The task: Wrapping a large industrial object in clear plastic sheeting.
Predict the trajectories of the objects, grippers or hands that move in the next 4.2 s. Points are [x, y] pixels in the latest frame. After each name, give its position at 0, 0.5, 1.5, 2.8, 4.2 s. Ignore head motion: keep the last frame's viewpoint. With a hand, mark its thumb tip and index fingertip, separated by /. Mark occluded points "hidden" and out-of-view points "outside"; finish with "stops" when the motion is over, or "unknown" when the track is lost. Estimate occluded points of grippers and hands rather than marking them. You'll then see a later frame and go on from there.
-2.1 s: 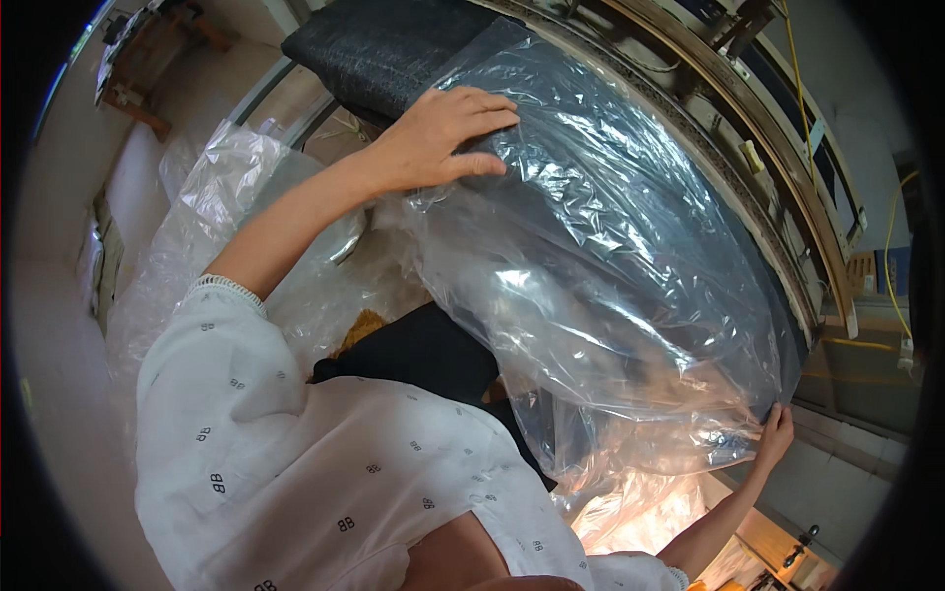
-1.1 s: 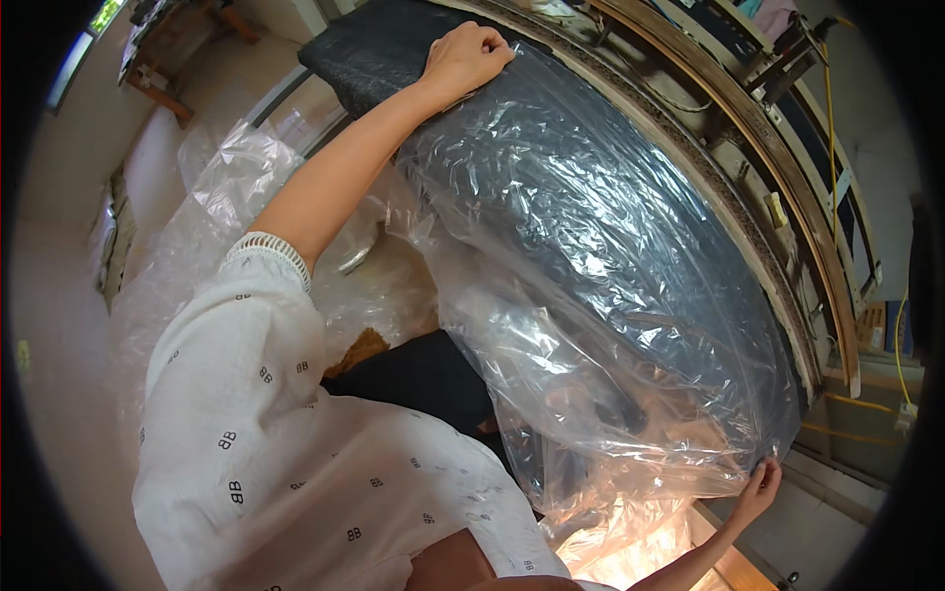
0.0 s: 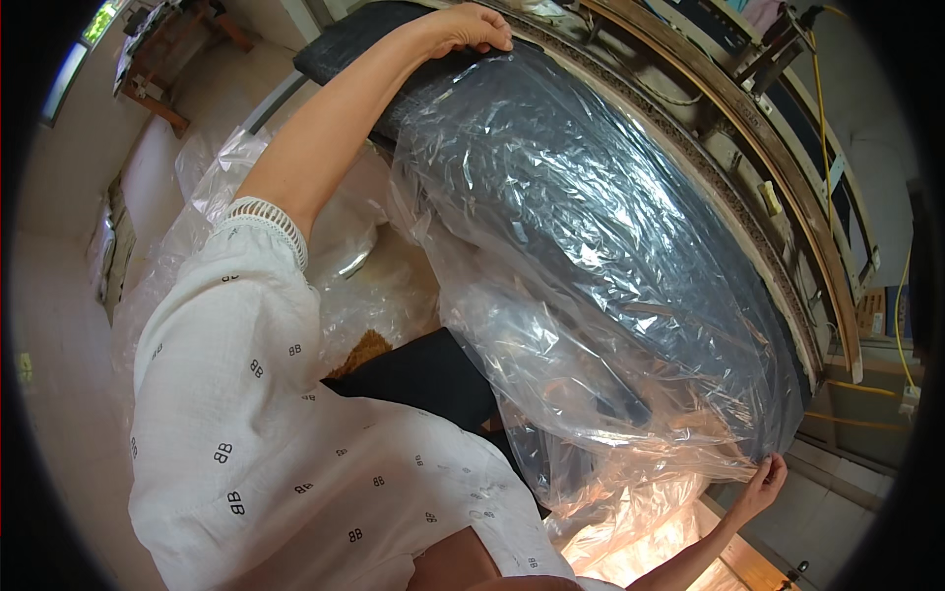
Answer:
large clear plastic sheet: [583, 281] [580, 279] [579, 275] [584, 351] [606, 354]
left hand: [508, 49]/[505, 45] [504, 45]/[501, 40] [509, 43]/[506, 45] [386, 1]/outside [260, 18]/[271, 15]

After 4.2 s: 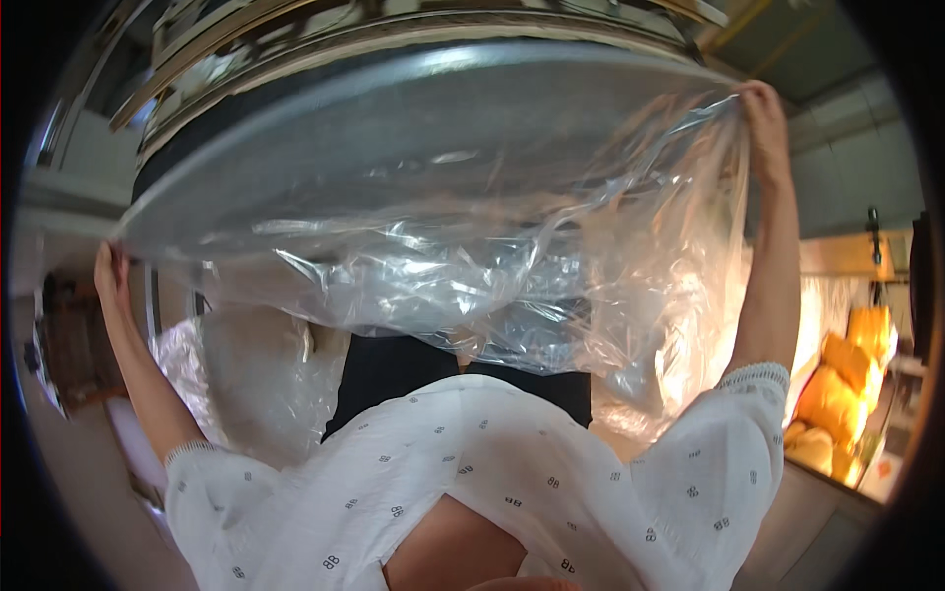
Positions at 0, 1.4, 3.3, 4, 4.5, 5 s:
large clear plastic sheet: [458, 214] [422, 175] [451, 304] [526, 214] [462, 216] [400, 218]
left hand: [95, 253]/[100, 245] [127, 160]/[135, 156] unknown
right hand: [741, 87]/[736, 84] [701, 48]/[704, 57] [674, 364]/[674, 359] [757, 115]/[759, 101] [720, 112]/[721, 103] [716, 97]/[721, 85]

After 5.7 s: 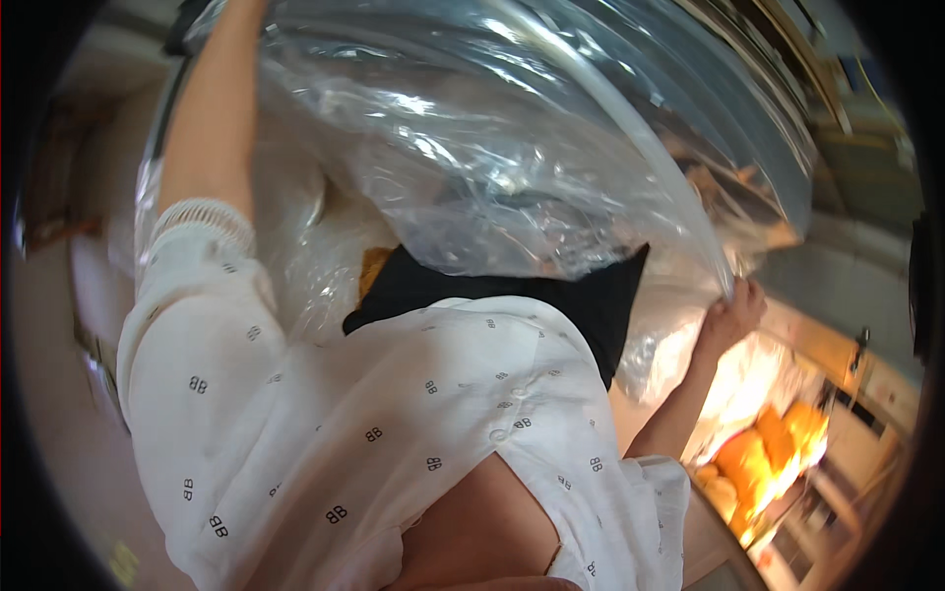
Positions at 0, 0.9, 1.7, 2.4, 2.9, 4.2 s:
large clear plastic sheet: [509, 155] [686, 214] [598, 163] [609, 189] [654, 168] [601, 177]
left hand: outside outside outside outside outside [140, 125]/[141, 120]
right hand: [731, 301]/[736, 274] [863, 356]/[876, 352] [757, 247]/[772, 255] [784, 298]/[778, 300] [861, 283]/[855, 276] [791, 137]/[790, 132]

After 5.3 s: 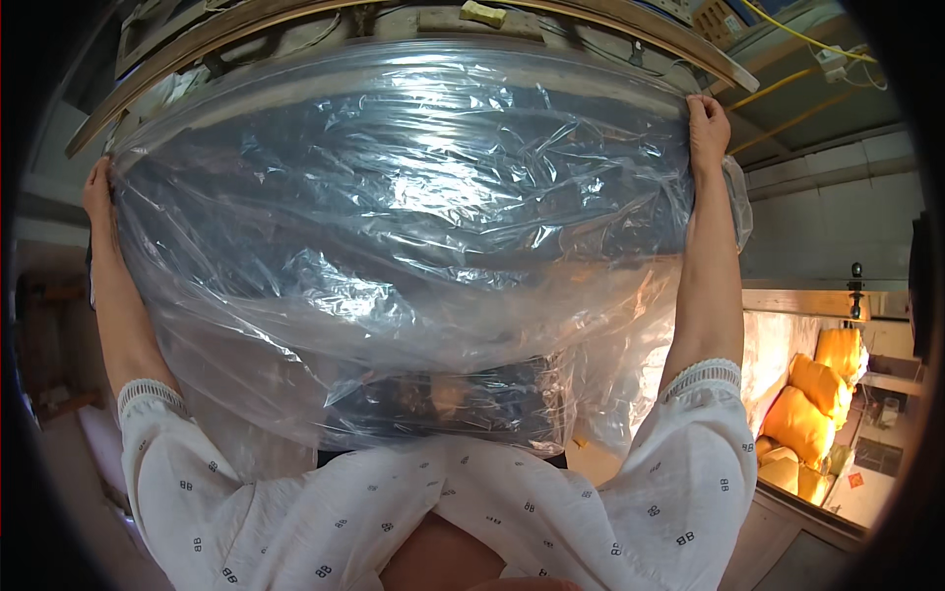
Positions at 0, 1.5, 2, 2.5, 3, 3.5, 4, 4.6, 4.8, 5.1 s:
large clear plastic sheet: [421, 236] [516, 365] [542, 377] [531, 293] [425, 272] [346, 286] [291, 312] [452, 275] [460, 277] [467, 289]
left hand: [107, 154]/[110, 154] [619, 241]/[614, 222] [126, 214]/[130, 211] [85, 308]/[90, 308] [140, 178]/[141, 178] [141, 167]/[143, 171] [148, 159]/[149, 159] [134, 174]/[133, 173] [131, 195]/[128, 192] [128, 198]/[128, 194]
right hand: [695, 99]/[693, 103] [692, 303]/[697, 304] [773, 344]/[772, 340] [715, 199]/[718, 178] [737, 180]/[736, 179] [214, 200]/[231, 167] [264, 356]/[265, 340] [679, 328]/[665, 310] [636, 357]/[632, 352] [695, 248]/[709, 242]

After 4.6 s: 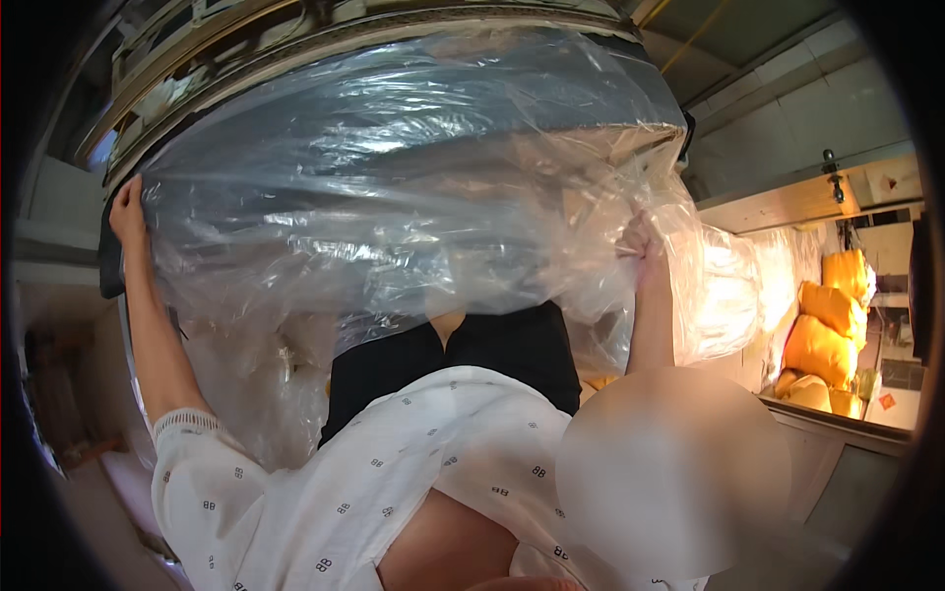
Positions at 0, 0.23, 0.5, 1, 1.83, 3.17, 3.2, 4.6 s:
large clear plastic sheet: [421, 192] [430, 197] [436, 200] [449, 194] [452, 196] [392, 162] [385, 171] [381, 155]
left hand: [136, 179]/[134, 182] [134, 197]/[131, 198] [131, 201]/[130, 201] [127, 203]/[125, 203] [128, 203]/[126, 202] [74, 235]/[76, 229] [87, 213]/[89, 210] [101, 176]/[102, 178]
right hand: [653, 217]/[634, 205] [622, 261]/[618, 259] [639, 133]/[652, 127] [648, 130]/[651, 127] [640, 139]/[640, 139] [644, 6]/[642, 4] [630, 15]/[629, 12] [609, 12]/[616, 21]

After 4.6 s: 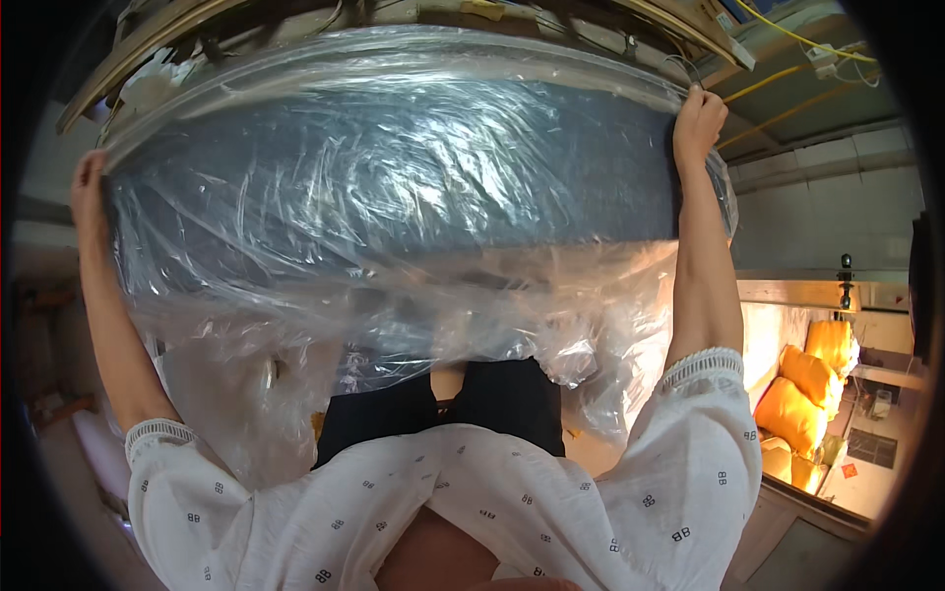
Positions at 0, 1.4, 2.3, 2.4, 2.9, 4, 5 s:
large clear plastic sheet: [413, 214] [281, 274] [367, 209] [363, 210] [360, 220] [255, 374] [353, 372]
left hand: [85, 162]/[88, 160] [83, 258]/[90, 250] [184, 90]/[182, 94] [179, 92]/[171, 100] [153, 110]/[152, 124] [120, 387]/[114, 381] [270, 361]/[289, 361]
right hand: [693, 88]/[695, 96] [564, 94]/[564, 90] [627, 63]/[629, 65] [624, 62]/[633, 68] [661, 64]/[665, 79] [500, 249]/[481, 232] [351, 374]/[342, 371]

